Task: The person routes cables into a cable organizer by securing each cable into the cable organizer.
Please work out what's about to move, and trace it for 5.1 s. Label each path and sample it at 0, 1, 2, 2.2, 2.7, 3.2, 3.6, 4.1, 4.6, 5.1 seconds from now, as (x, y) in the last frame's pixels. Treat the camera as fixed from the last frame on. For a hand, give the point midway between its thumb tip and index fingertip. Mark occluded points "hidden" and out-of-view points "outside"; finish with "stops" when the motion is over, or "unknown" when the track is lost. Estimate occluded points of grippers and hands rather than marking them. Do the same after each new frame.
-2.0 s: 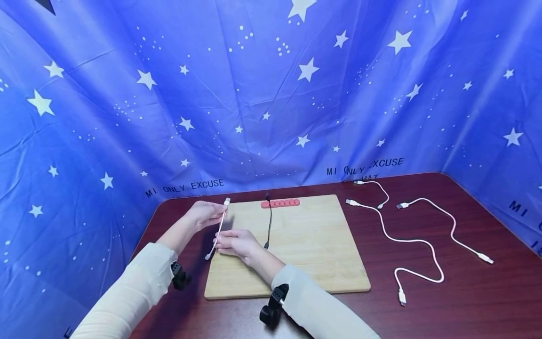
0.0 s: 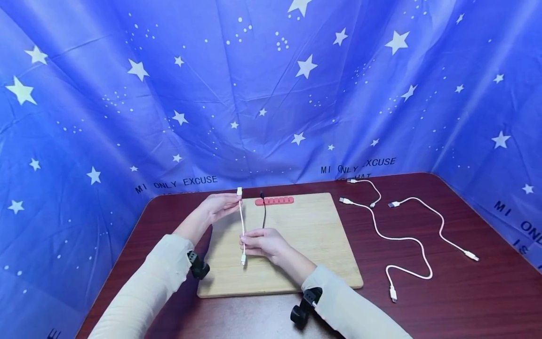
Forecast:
short white USB cable: (243, 226) (256, 227) (263, 221) (266, 217) (268, 215) (270, 213) (271, 208) (270, 211) (269, 213) (269, 216)
left hand: (244, 198) (253, 201) (264, 196) (266, 193) (269, 191) (269, 189) (270, 184) (272, 188) (272, 193) (273, 196)
right hand: (244, 240) (259, 244) (267, 239) (269, 236) (271, 232) (275, 228) (277, 224) (276, 226) (274, 230) (274, 232)

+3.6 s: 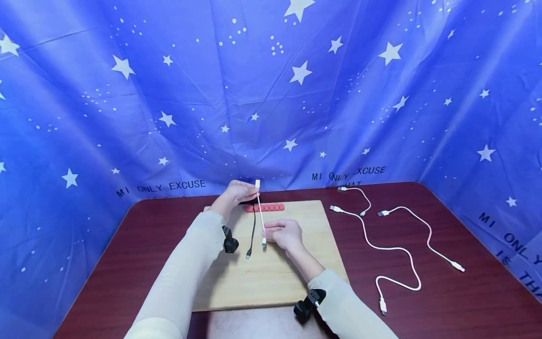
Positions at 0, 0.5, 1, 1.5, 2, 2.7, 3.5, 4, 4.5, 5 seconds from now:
short white USB cable: (261, 215) (259, 217) (253, 219) (250, 223) (250, 224) (247, 229) (248, 236) stops
left hand: (261, 190) (263, 193) (263, 199) (264, 202) (263, 202) (261, 199) (262, 200) (260, 206) (264, 211) (270, 212)
right hand: (267, 231) (266, 234) (264, 238) (264, 240) (264, 240) (261, 243) (284, 234) (300, 230) (319, 221) (332, 217)

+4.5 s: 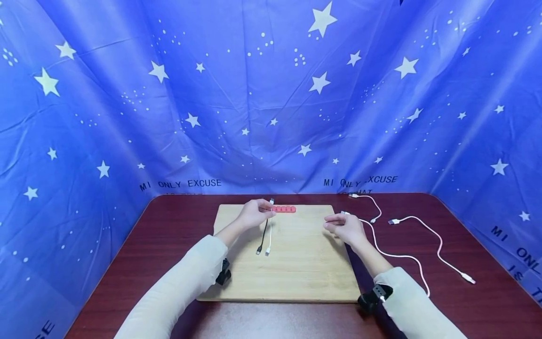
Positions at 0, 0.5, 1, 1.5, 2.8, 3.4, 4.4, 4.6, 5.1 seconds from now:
long white USB cable: (412, 258) (412, 258) (412, 258) (412, 258) (385, 262) (386, 269) (355, 268) (352, 265) (341, 258)
left hand: (277, 211) (284, 213) (288, 215) (294, 221) (322, 233) (341, 237) (344, 252) (340, 251) (329, 255)
right hand: (330, 223) (343, 221) (352, 220) (357, 221) (358, 223) (355, 223) (342, 212) (338, 209) (321, 205)

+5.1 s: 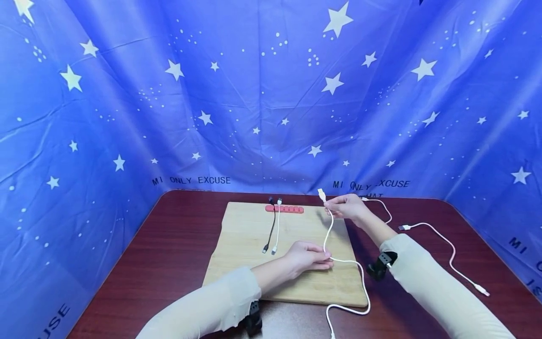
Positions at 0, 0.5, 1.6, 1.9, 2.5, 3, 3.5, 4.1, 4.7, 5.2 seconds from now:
long white USB cable: (349, 262) (332, 252) (313, 271) (311, 271) (303, 271) (302, 272) (301, 270) (300, 268) stops
left hand: (336, 257) (316, 243) (307, 252) (303, 253) (298, 253) (298, 254) (296, 255) (295, 252) stops
right hand: (330, 206) (324, 205) (303, 200) (303, 201) (300, 201) (294, 203) (294, 202) (291, 199) stops

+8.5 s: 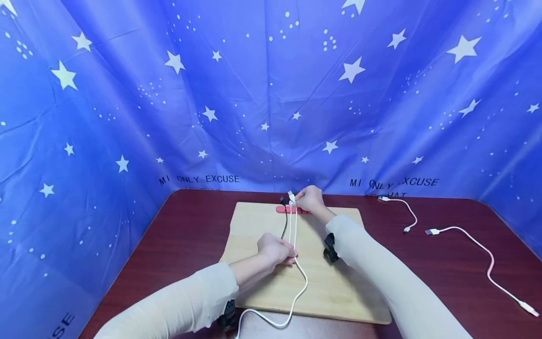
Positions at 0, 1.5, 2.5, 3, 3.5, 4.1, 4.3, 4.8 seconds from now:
left hand: (300, 253) (303, 259) (293, 252) (292, 256) (302, 257) (318, 257) (321, 257) (327, 253)
right hand: (298, 204) (300, 202) (301, 200) (312, 197) (336, 200) (365, 204) (373, 204) (394, 204)

